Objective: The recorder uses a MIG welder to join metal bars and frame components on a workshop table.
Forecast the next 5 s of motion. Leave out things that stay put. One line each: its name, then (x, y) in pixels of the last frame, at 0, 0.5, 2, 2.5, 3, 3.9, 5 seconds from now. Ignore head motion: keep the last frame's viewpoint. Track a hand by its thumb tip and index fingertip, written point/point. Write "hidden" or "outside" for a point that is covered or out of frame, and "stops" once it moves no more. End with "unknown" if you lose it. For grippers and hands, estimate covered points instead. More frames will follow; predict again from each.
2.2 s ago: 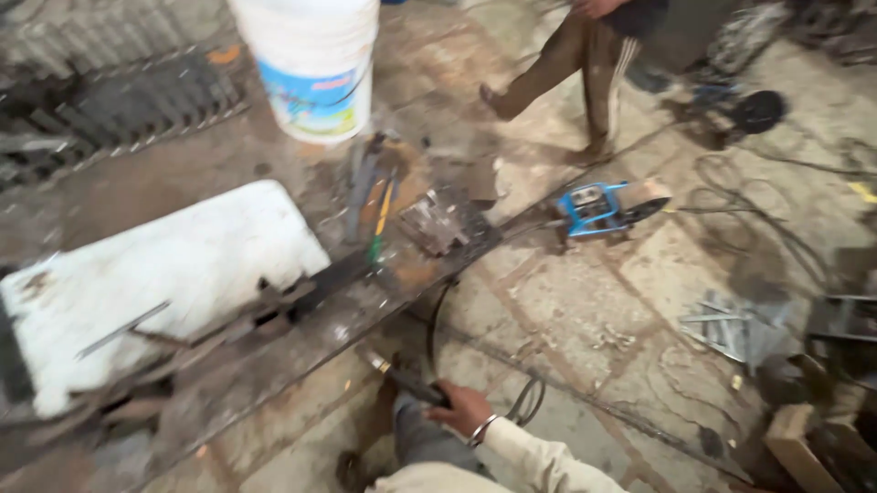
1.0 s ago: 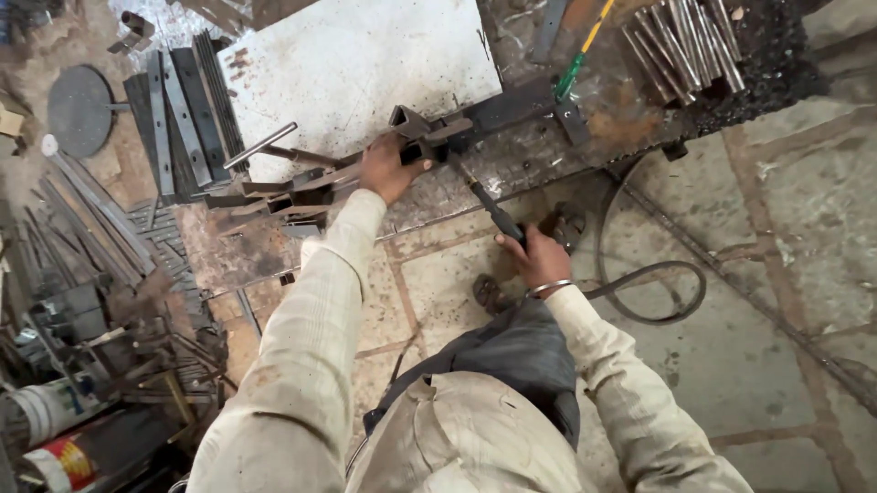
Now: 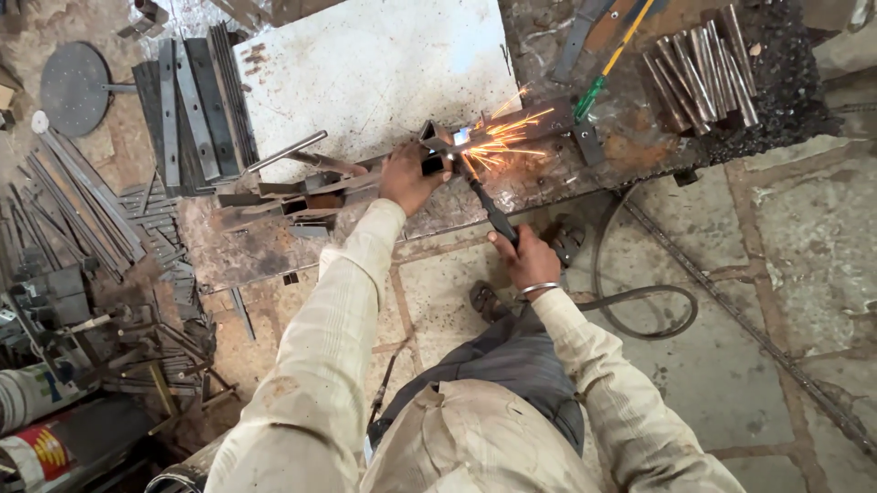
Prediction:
black MIG welding torch: (492, 211) (490, 213) hidden hidden hidden outside (328, 13)
left hand: (447, 177)/(428, 154) (444, 180)/(432, 163) (549, 291)/(553, 205) (435, 204)/(436, 234) (410, 86)/(421, 115) (405, 79)/(405, 82) (387, 65)/(404, 81)

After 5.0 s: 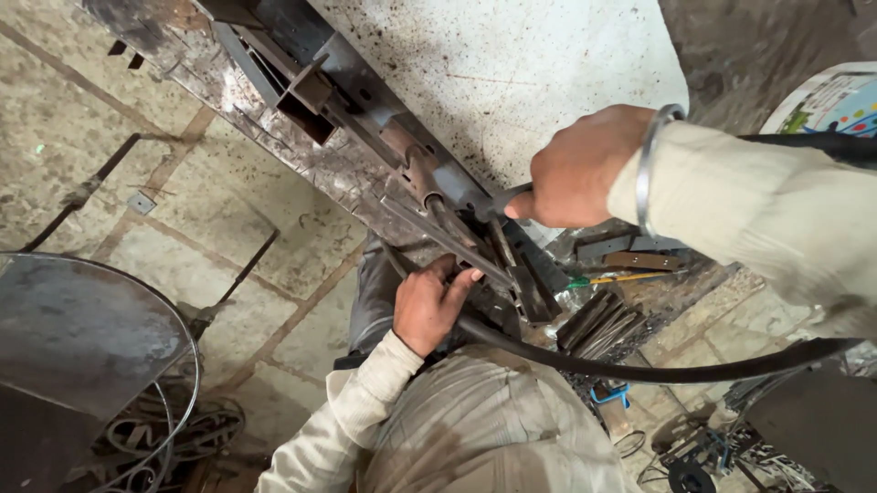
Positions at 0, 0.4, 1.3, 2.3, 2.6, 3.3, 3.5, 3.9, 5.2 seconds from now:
black MIG welding torch: (521, 199) (515, 191) (528, 185) (524, 177) (543, 175) (548, 177) (558, 174) (568, 173) (577, 176)
left hand: (478, 271)/(465, 272) (478, 269)/(462, 266) (484, 271)/(462, 278) (484, 273)/(467, 279) (483, 274)/(464, 278) (469, 277)/(462, 266) (466, 277)/(465, 269) (456, 271)/(446, 273) (441, 251)/(437, 245)
right hand: (517, 210)/(577, 196) (490, 197)/(574, 192) (526, 192)/(585, 185) (512, 189)/(579, 175) (533, 182)/(620, 183) (537, 182)/(634, 185) (539, 177)/(638, 188) (554, 173)/(648, 194) (575, 172)/(614, 204)

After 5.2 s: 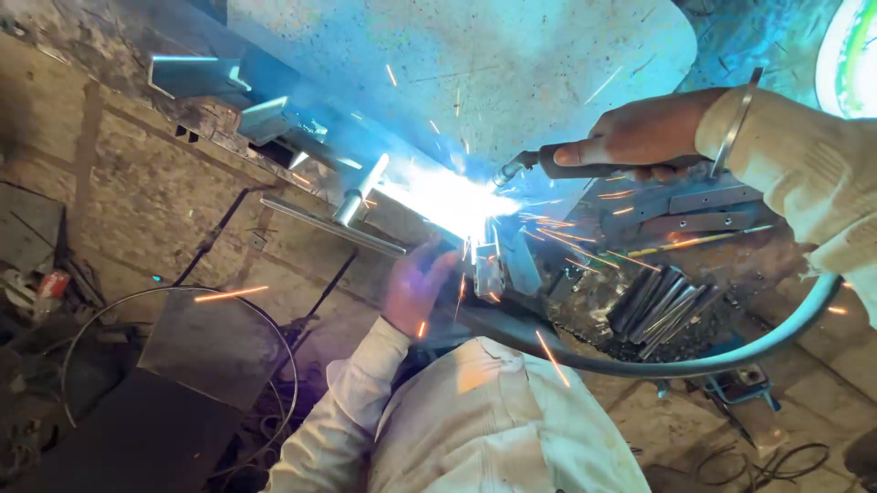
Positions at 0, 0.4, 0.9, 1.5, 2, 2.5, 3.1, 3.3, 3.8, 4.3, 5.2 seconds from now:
black MIG welding torch: (567, 160) (570, 161) (575, 161) (573, 163) (573, 171) (576, 176) (583, 183) (582, 186) (582, 190) (580, 195) (574, 204)
left hand: (454, 258)/(457, 253) (446, 250)/(444, 254) (424, 254)/(424, 241) (420, 237)/(423, 240) (412, 229)/(415, 228) (416, 221)/(414, 223) (419, 208)/(416, 218) (418, 208)/(415, 220) (414, 205)/(416, 219) stops
right hand: (559, 158)/(622, 180) (564, 161)/(619, 186) (571, 161)/(621, 185) (573, 166)/(619, 191) (575, 175)/(614, 202) (581, 176)/(605, 203) (594, 188)/(605, 208) (595, 192)/(601, 212) (594, 195)/(596, 214) (588, 208)/(593, 222) (583, 218)/(588, 230)

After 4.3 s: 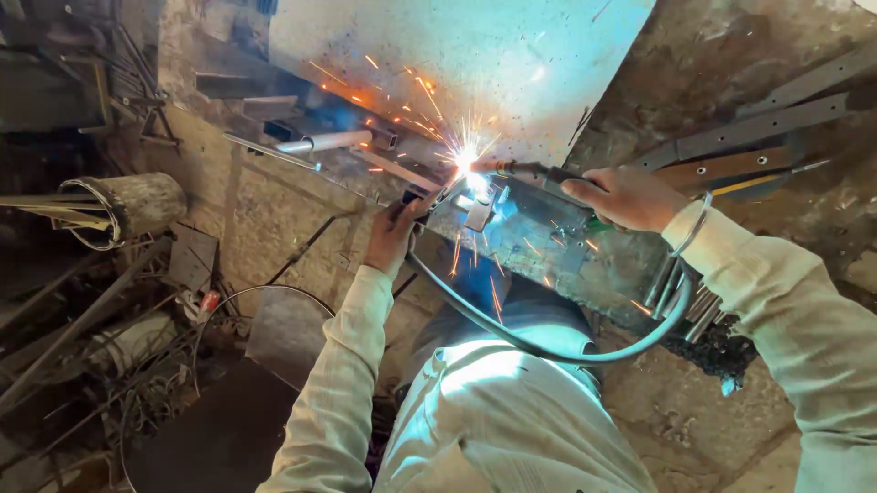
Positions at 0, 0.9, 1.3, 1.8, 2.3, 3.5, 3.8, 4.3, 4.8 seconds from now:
black MIG welding torch: (566, 181) (564, 191) (565, 194) (561, 196) (558, 194) (557, 198) (558, 199) (632, 187) (813, 361)
left hand: (414, 204)/(422, 214) (416, 202)/(421, 216) (416, 201)/(422, 210) (415, 201)/(423, 204) (415, 199)/(422, 204) (414, 201)/(421, 197) (415, 200)/(423, 195) (417, 185)/(423, 201) (402, 198)/(394, 198)
right hand: (569, 190)/(592, 209) (568, 202)/(590, 218) (567, 206)/(589, 222) (566, 209)/(587, 222) (564, 209)/(593, 227) (564, 214)/(587, 231) (565, 212)/(591, 233) (648, 189)/(638, 214) (833, 375)/(783, 363)

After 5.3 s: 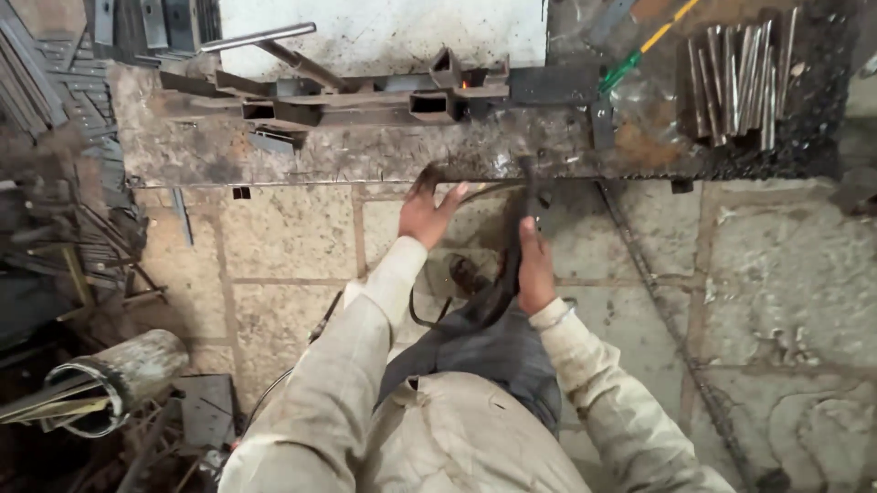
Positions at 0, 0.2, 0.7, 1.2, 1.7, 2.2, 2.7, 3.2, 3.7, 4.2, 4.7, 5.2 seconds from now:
black MIG welding torch: (530, 205) (516, 190) (526, 164) (527, 160) (540, 157) (541, 157) (542, 155) (544, 153) (538, 158) (622, 200) (598, 156) outside
left hand: (464, 190)/(437, 171) (481, 184)/(448, 171) (495, 174)/(455, 165) (495, 170)/(458, 163) (495, 170)/(459, 170) (481, 171)/(455, 167) (495, 172)/(454, 163) (500, 170)/(452, 169) (498, 173)/(454, 169) (467, 210)/(441, 187) (461, 258)/(471, 219) (127, 235)/(140, 242)
right hand: (535, 221)/(510, 238) (515, 212)/(500, 229) (518, 181)/(502, 201) (512, 179)/(499, 199) (516, 176)/(503, 201) (516, 178)/(503, 201) (518, 178)/(504, 200) (524, 174)/(508, 196) (521, 183)/(507, 199) (625, 208)/(582, 210) (692, 128)/(597, 113) (592, 100)/(603, 73)

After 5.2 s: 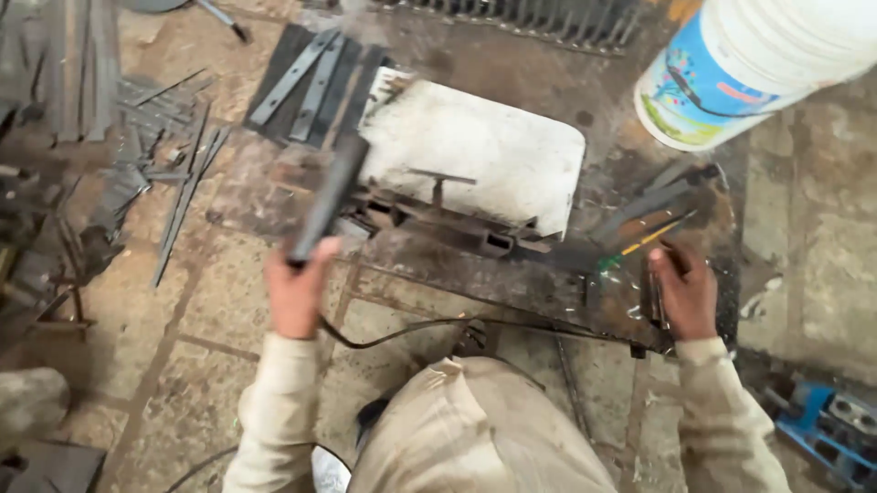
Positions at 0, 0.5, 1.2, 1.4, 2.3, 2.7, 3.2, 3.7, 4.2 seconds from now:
black MIG welding torch: (336, 185) (247, 37) (354, 80) (362, 89) (335, 50) (335, 50) (364, 108) (248, 192) (280, 287)
short steel rod: hidden hidden (553, 418) (500, 388) (361, 249) (302, 162) (270, 152) (345, 139) (459, 221)
left hand: (337, 242)/(329, 252) (245, 106)/(240, 124) (356, 113)/(362, 138) (362, 129)/(351, 132) (358, 252)/(362, 254) (304, 172)/(313, 178) (272, 156)/(283, 164) (343, 146)/(354, 154) (459, 228)/(465, 226)
right hand: (650, 255)/(655, 242) (646, 300)/(662, 309) (554, 409)/(565, 417) (501, 382)/(506, 388) (368, 252)/(377, 253) (337, 238)/(354, 238) (397, 189)/(418, 185) (321, 300)/(352, 305) (325, 344)/(335, 350)

